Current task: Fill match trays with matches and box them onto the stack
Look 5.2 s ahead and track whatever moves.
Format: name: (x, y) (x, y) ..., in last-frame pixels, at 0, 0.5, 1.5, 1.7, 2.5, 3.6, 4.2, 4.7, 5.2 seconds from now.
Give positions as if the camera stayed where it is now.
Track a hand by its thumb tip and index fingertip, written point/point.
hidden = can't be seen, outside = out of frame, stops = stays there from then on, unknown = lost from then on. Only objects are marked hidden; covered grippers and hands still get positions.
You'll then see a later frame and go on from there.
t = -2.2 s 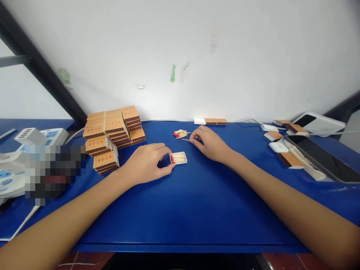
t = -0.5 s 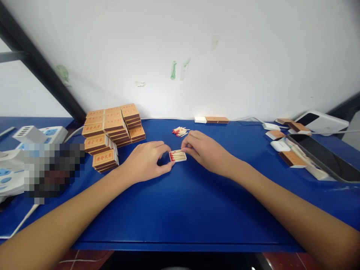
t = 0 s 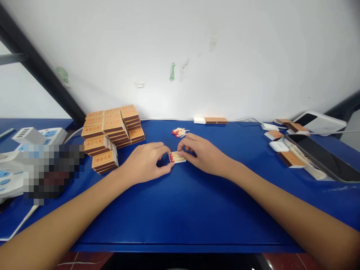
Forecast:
white tray filled with matches: (177, 157) (177, 157) (177, 156) (176, 156) (176, 156) (175, 155) (174, 151) (177, 152) (178, 150)
orange matchbox sleeve: (210, 120) (210, 120) (210, 120) (210, 120) hidden hidden (210, 160) (199, 151) (199, 151)
red-tipped match: hidden hidden (185, 142) (176, 150) hidden hidden hidden hidden hidden
left hand: (171, 163)/(169, 158) (171, 163)/(169, 158) (171, 161)/(169, 156) (171, 161)/(168, 156) (170, 161)/(169, 156) (172, 160)/(169, 156) (169, 157)/(167, 152) (174, 159)/(171, 153) (175, 157)/(174, 152)
right hand: (182, 152)/(180, 153) (182, 152)/(179, 155) (187, 140)/(189, 143) (182, 146)/(183, 150) (204, 120)/(202, 119) (212, 120)/(208, 118) (212, 169)/(209, 151) (197, 161)/(194, 151) (197, 160)/(194, 151)

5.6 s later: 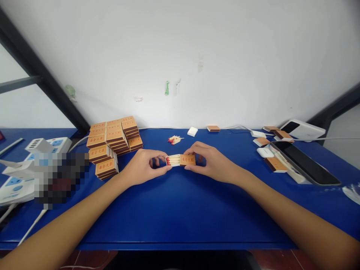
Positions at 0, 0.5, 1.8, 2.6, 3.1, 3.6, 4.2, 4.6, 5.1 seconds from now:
orange matchbox sleeve: (188, 160) (188, 156) (168, 146) (133, 142) stops
small stack of orange matchboxes: (106, 169) (106, 169) (106, 169) (106, 169) (106, 169) (106, 169) (105, 170) (104, 172) (129, 156)
left hand: (170, 167)/(170, 162) (171, 167)/(170, 159) (172, 170)/(170, 165) (172, 174)/(168, 174) (173, 174)/(168, 174) (173, 172)/(168, 174) (190, 204)/(172, 204) stops
right hand: (187, 167)/(184, 158) (186, 164)/(184, 153) (169, 150)/(166, 140) (139, 146)/(139, 138) (137, 148)/(141, 142) (138, 150)/(140, 139) (105, 183)/(116, 165) (104, 186)/(118, 171) (131, 167)/(145, 157)

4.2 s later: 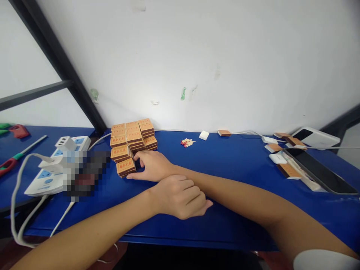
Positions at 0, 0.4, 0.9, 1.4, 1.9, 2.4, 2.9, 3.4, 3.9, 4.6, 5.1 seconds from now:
white matchbox tray: (204, 135) (204, 135) (204, 135) (204, 135) (204, 135) (204, 135) (204, 135) (204, 134) (193, 143) (184, 160) (187, 162)
small stack of orange matchboxes: (126, 167) (124, 170) (149, 155) (149, 137) (149, 136) stops
left hand: (212, 203)/(194, 202) (211, 202)/(195, 201) (210, 204)/(194, 202) (208, 200)/(192, 199) (207, 197)/(191, 197) (207, 197)/(192, 196) (207, 197)/(191, 196) (185, 165)/(180, 167) (180, 160)/(179, 151) (183, 165)/(179, 159) (181, 161)/(180, 161)
right hand: (127, 180)/(135, 163) (125, 182)/(136, 169) (152, 166)/(164, 157) (154, 145)/(158, 139) (151, 145)/(158, 142) (144, 141)/(156, 140) (148, 145)/(162, 143) (207, 137)/(208, 134) (195, 148)/(196, 150) (197, 149)/(192, 149) (119, 167)/(124, 148)

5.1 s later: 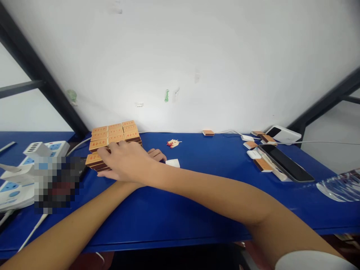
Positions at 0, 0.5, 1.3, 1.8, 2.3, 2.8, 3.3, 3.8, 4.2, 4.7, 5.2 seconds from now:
white matchbox tray: (173, 163) (172, 169) (179, 176) (178, 177) (178, 177) (177, 178) (181, 180) hidden hidden hidden (171, 163)
small stack of orange matchboxes: (94, 159) (105, 159) (119, 160) (119, 160) (119, 161) (122, 160) stops
orange matchbox: hidden hidden (104, 162) (104, 162) (104, 162) (104, 162) (120, 159) (135, 157) (134, 160) (134, 157) (137, 155)
left hand: (167, 163)/(166, 162) (171, 171)/(167, 165) (177, 177)/(172, 170) (178, 176)/(172, 170) (177, 176)/(173, 171) (177, 180)/(174, 171) (178, 181)/(174, 172) (176, 180)/(175, 174) (176, 183)/(178, 174) (176, 182)/(178, 174) (170, 168)/(166, 163)
right hand: (99, 172)/(105, 153) (88, 164)/(95, 157) (118, 166)/(127, 159) (134, 163)/(129, 164) (122, 165)/(125, 163) (150, 148)/(154, 149) (89, 167)/(103, 164) (130, 158)/(141, 156) (134, 167)/(141, 158) (131, 163)/(139, 157) (184, 142)/(183, 140)

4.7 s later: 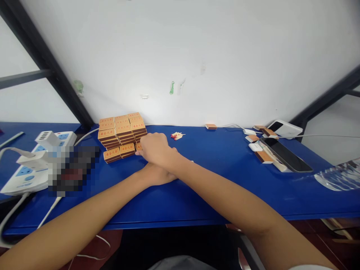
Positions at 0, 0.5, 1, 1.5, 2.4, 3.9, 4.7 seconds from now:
red-tipped match: hidden hidden (181, 138) (178, 140) (175, 150) (178, 155) (177, 155)
left hand: (180, 170)/(182, 163) (175, 158)/(170, 153) (172, 156)/(168, 151) (172, 156)/(169, 151) stops
right hand: (136, 153)/(144, 148) (188, 134)/(186, 132) (187, 137)/(187, 138) (183, 139)/(183, 140) (181, 148)/(182, 150) (183, 141)/(183, 142) (185, 142)/(187, 144)

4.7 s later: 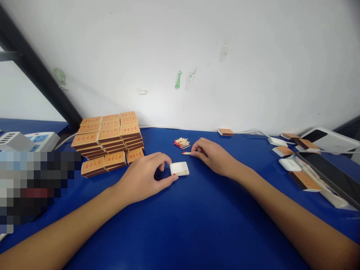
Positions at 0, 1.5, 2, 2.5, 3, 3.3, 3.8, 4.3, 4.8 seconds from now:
red-tipped match: (187, 153) (182, 161) (185, 162) (185, 162) (185, 162) (183, 160) (183, 161) (182, 162) (179, 173)
right hand: (192, 152)/(194, 154) (189, 159)/(191, 163) (189, 160)/(193, 164) (196, 152)/(192, 146) (188, 153)/(190, 155) (186, 157)/(188, 159) (187, 161)/(189, 164) (186, 162)/(189, 165) (191, 152)/(189, 149)

